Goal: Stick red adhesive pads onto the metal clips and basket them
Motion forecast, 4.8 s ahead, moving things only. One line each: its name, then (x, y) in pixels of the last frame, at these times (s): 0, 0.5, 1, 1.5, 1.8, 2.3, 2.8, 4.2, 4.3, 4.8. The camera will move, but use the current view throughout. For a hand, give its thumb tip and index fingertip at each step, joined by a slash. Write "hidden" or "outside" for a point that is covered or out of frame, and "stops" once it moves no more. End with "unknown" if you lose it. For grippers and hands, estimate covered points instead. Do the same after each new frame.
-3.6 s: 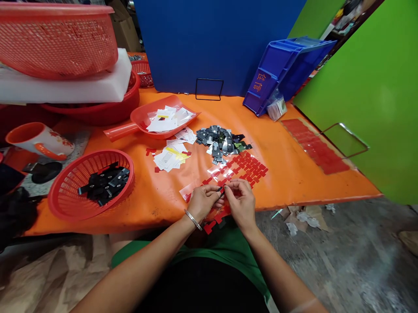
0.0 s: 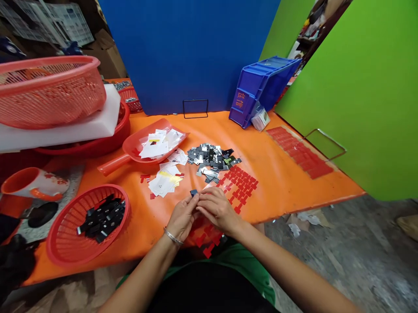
dark metal clip: (194, 194) (210, 198) (219, 196) (223, 195) (222, 194) (222, 195) (223, 201) (219, 204) stops
left hand: (199, 194)/(203, 194) (213, 203)/(212, 200) (222, 199)/(219, 199) (226, 198)/(223, 198) (226, 197)/(223, 198) (226, 198)/(222, 198) (226, 208)/(226, 202) (222, 212)/(222, 206) stops
right hand: (204, 202)/(199, 201) (233, 211)/(234, 210) (231, 211)/(232, 208) (233, 210)/(233, 210) (232, 210)/(232, 213) (235, 209)/(236, 212) (229, 203)/(234, 203) (221, 205)/(225, 206) stops

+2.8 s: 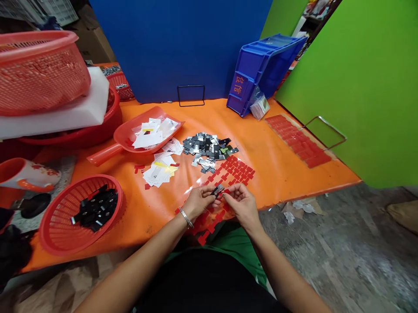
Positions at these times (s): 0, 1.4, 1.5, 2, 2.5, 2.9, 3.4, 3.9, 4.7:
dark metal clip: (217, 190) (213, 193) (213, 193) (213, 192) (214, 193) (214, 194) (213, 194) (210, 192) (175, 178)
left hand: (220, 197)/(220, 191) (216, 201)/(217, 196) (216, 201)/(217, 196) (217, 198)/(219, 195) (218, 196)/(217, 195) (219, 196)/(217, 195) (217, 196)/(216, 194) (215, 195)/(215, 192) (176, 184)/(176, 181)
right hand: (223, 192)/(229, 193) (216, 195)/(220, 195) (216, 195)/(220, 195) (216, 195)/(219, 196) (221, 194)/(220, 193) (220, 191)/(220, 193) (218, 190)/(220, 194) (216, 189)/(226, 184) (215, 176)/(213, 182)

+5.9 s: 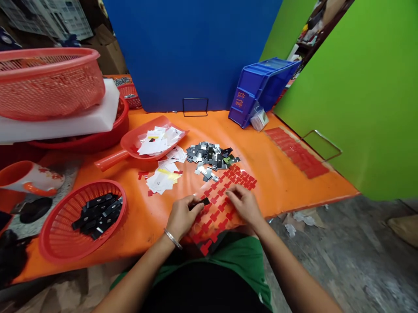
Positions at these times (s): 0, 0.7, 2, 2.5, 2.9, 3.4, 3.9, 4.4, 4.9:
dark metal clip: (204, 202) (208, 199) (224, 170) (214, 197) stops
left hand: (205, 204)/(204, 206) (207, 201)/(208, 200) (229, 172)/(226, 171) (218, 202)/(217, 195) (214, 205)/(215, 198) (214, 205)/(216, 199) (213, 205)/(216, 199) (215, 205)/(216, 199) (216, 202)/(215, 199)
right hand: (228, 192)/(227, 195) (237, 176)/(234, 176) (242, 172)/(242, 173) (221, 195)/(226, 194) (216, 199)/(220, 198) stops

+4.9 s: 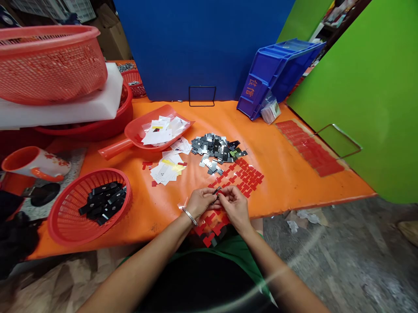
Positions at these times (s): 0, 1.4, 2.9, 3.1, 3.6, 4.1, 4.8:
dark metal clip: hidden hidden (195, 167) (180, 185) (196, 199) (204, 201) (201, 206)
left hand: (220, 196)/(220, 193) (220, 196)/(220, 194) (128, 190)/(134, 184) (174, 192)/(177, 184) (196, 199)/(195, 202) (206, 206)/(204, 206) (201, 207)/(203, 206)
right hand: (220, 194)/(223, 194) (220, 191)/(221, 195) (199, 171)/(204, 173) (182, 191)/(190, 189) (200, 201)/(201, 195) (208, 200)/(208, 199) (202, 207)/(204, 206)

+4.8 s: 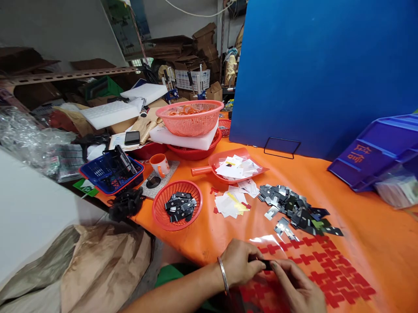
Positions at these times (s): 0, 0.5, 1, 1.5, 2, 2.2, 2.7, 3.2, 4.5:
clear sheet of red adhesive pads: (299, 273) (299, 273) (299, 273) (299, 273) (299, 273) (299, 273) (299, 273) (299, 273) (289, 280)
dark metal clip: (266, 264) (265, 265) (268, 266) (272, 254) (276, 259) (279, 260) (254, 231) (255, 231) (320, 240)
left hand: (267, 266)/(268, 266) (265, 268)/(265, 267) (271, 269)/(268, 267) (277, 259)/(271, 259) (284, 263)/(276, 266) (286, 265)/(278, 267) (252, 231)/(251, 230) (250, 230)/(249, 230) (323, 243)/(321, 241)
right hand: (272, 265)/(271, 267) (272, 268)/(272, 269) (276, 262)/(270, 267) (286, 255)/(278, 267) (292, 264)/(286, 272) (304, 267)/(298, 271) (268, 250)/(261, 231) (269, 243)/(266, 229) (344, 267)/(337, 266)

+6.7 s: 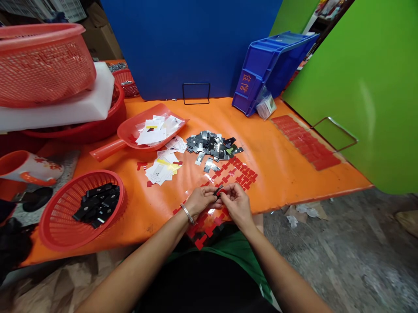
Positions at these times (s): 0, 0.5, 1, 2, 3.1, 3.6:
left hand: (221, 198)/(223, 192) (221, 195)/(222, 192) (222, 193)/(221, 192) (221, 194)/(222, 193) (89, 189)/(91, 184) (167, 210)/(175, 206)
right hand: (221, 192)/(225, 192) (221, 192)/(224, 192) (226, 190)/(225, 191) (222, 187)/(223, 193) (218, 186)/(217, 189) (194, 162)/(200, 159)

